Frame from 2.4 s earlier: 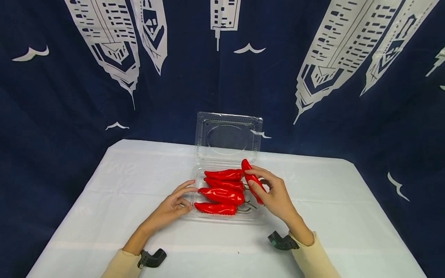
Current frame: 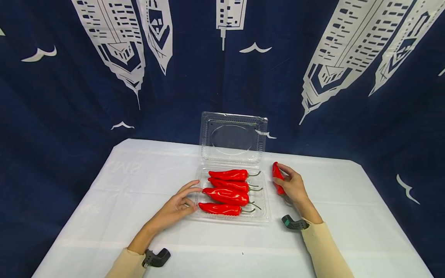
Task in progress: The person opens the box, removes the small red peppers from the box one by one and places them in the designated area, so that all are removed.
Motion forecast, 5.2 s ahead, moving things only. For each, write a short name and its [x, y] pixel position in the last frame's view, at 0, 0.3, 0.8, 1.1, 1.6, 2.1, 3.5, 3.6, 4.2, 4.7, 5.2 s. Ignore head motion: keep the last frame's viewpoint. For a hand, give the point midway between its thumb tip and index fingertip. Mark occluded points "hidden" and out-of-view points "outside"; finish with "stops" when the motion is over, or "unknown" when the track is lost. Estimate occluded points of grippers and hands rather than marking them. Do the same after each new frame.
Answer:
right hand: [281, 171] [280, 171] [277, 173] [279, 173] [281, 172] [282, 171] [274, 167] [272, 167] [261, 172] [247, 184] [239, 191]

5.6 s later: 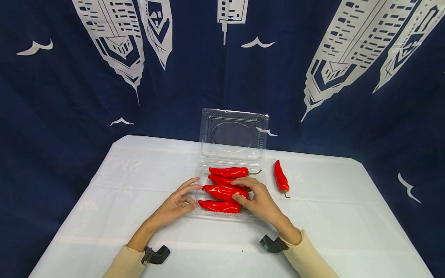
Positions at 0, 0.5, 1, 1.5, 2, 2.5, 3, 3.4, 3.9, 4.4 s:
red pepper: [227, 192] [227, 192] [227, 193] [228, 192] [230, 191] [235, 186] [243, 181] [246, 179] [257, 173] [272, 166]
right hand: [237, 191] [234, 192] [234, 193] [235, 193] [236, 192] [240, 188] [245, 184] [249, 181] [259, 174] [272, 165]

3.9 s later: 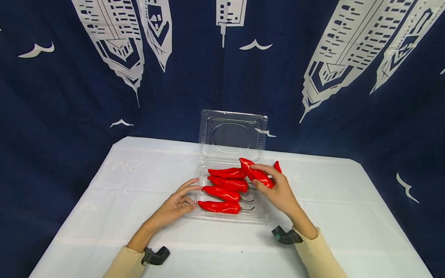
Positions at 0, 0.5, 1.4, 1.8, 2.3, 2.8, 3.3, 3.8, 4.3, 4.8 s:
red pepper: [256, 174] [270, 167] [289, 164] [293, 168] [292, 174] stops
right hand: [257, 174] [271, 166] [291, 160] [295, 163] [295, 169] stops

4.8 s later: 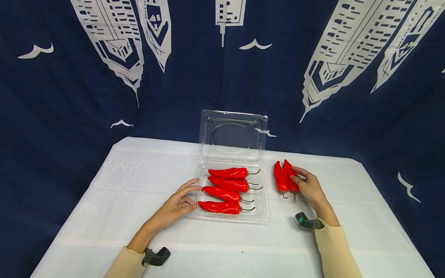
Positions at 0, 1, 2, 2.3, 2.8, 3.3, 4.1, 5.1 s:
right hand: [297, 172] [285, 165] [244, 188] [239, 194] [233, 200] [230, 202] [228, 206] [227, 205]

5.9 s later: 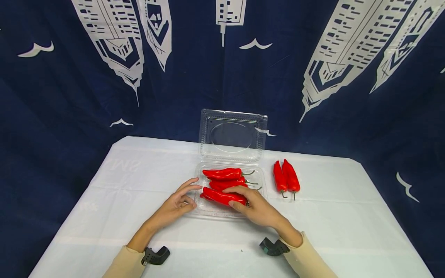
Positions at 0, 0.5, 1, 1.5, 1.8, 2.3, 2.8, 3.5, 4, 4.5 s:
red pepper: [225, 198] [232, 191] [243, 184] [255, 176] [265, 172] [279, 165] [291, 160] [306, 164] [306, 170] [305, 174]
right hand: [231, 198] [236, 194] [246, 187] [259, 178] [268, 173] [282, 164] [296, 155] [309, 157] [307, 164] [306, 169]

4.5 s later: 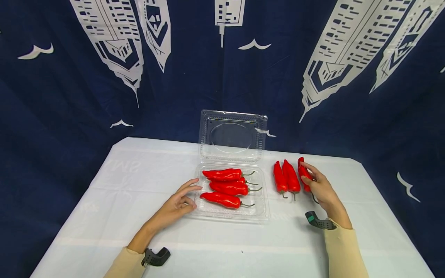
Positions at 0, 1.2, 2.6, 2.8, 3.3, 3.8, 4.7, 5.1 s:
right hand: [306, 169] [305, 172] [286, 166] [278, 169] [255, 180] [242, 192] [230, 201] [228, 203]

